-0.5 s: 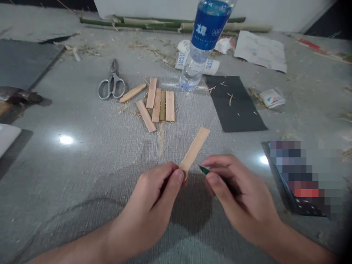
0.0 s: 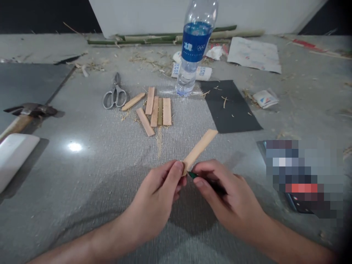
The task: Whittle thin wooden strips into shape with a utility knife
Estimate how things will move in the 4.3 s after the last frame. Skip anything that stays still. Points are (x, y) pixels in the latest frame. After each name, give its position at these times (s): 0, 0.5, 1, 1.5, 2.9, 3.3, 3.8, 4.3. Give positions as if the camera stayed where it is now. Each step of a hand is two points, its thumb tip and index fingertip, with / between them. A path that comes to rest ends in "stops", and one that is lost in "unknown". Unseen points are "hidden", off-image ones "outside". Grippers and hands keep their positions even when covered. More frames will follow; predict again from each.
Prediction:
thin pointed wooden strip: (196, 152) (199, 153) (195, 154) (192, 154) (192, 157) (192, 156) (187, 157) (203, 168)
green utility knife: (208, 183) (210, 182) (207, 182) (208, 183) (216, 167) (211, 186) (204, 180) (230, 157)
left hand: (183, 161)/(185, 184) (183, 162)/(179, 187) (180, 164)/(178, 188) (181, 163)/(177, 189) (183, 168)/(179, 196) (181, 168)/(180, 195) (179, 166)/(175, 192) (191, 183)/(181, 210)
right hand: (194, 183)/(191, 178) (195, 182)/(186, 174) (193, 182)/(184, 176) (195, 179)/(184, 169) (204, 165)/(202, 175) (194, 184)/(205, 199) (192, 178)/(196, 193) (223, 149)/(227, 172)

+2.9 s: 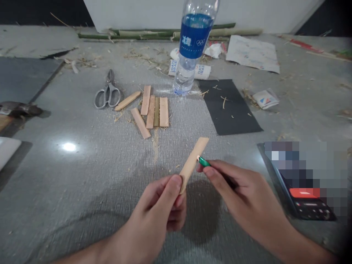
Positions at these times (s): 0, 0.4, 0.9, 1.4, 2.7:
thin pointed wooden strip: (191, 164) (192, 163) (185, 164) (204, 177) (178, 186)
green utility knife: (218, 174) (212, 194) (204, 187) (232, 163) (216, 188)
left hand: (182, 175)/(176, 208) (179, 176)/(178, 207) (177, 173)/(173, 203) (191, 195)/(180, 226) (177, 200)/(181, 199)
right hand: (204, 172)/(202, 182) (193, 193)/(205, 209) (191, 185)/(195, 201) (225, 155)/(229, 179) (212, 191)/(200, 176)

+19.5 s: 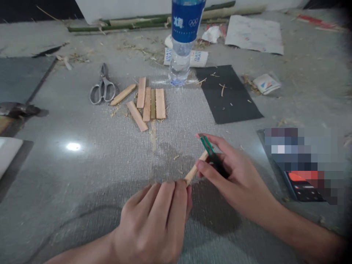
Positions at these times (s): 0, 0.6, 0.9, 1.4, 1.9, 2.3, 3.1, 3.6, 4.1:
thin pointed wooden strip: (194, 171) (186, 160) (180, 153) (180, 153) (181, 157) (180, 156) (177, 152) (176, 152) (175, 151)
green utility knife: (215, 157) (210, 152) (198, 172) (198, 175) (224, 153) (200, 178) (199, 175) (198, 174) (196, 171)
left hand: (181, 192)/(185, 185) (178, 178)/(174, 189) (173, 174)/(169, 186) (175, 173)/(170, 186) (178, 177)/(173, 191) (175, 178)/(173, 191) (174, 175)/(172, 184) (175, 171)/(172, 183) (172, 170)/(171, 181)
right hand: (199, 162)/(198, 137) (207, 156)/(193, 145) (200, 177)/(184, 160) (196, 176)/(183, 166) (215, 153)/(206, 139) (198, 178)/(186, 168) (195, 173)/(186, 165) (192, 172)/(183, 164) (192, 170)/(185, 162)

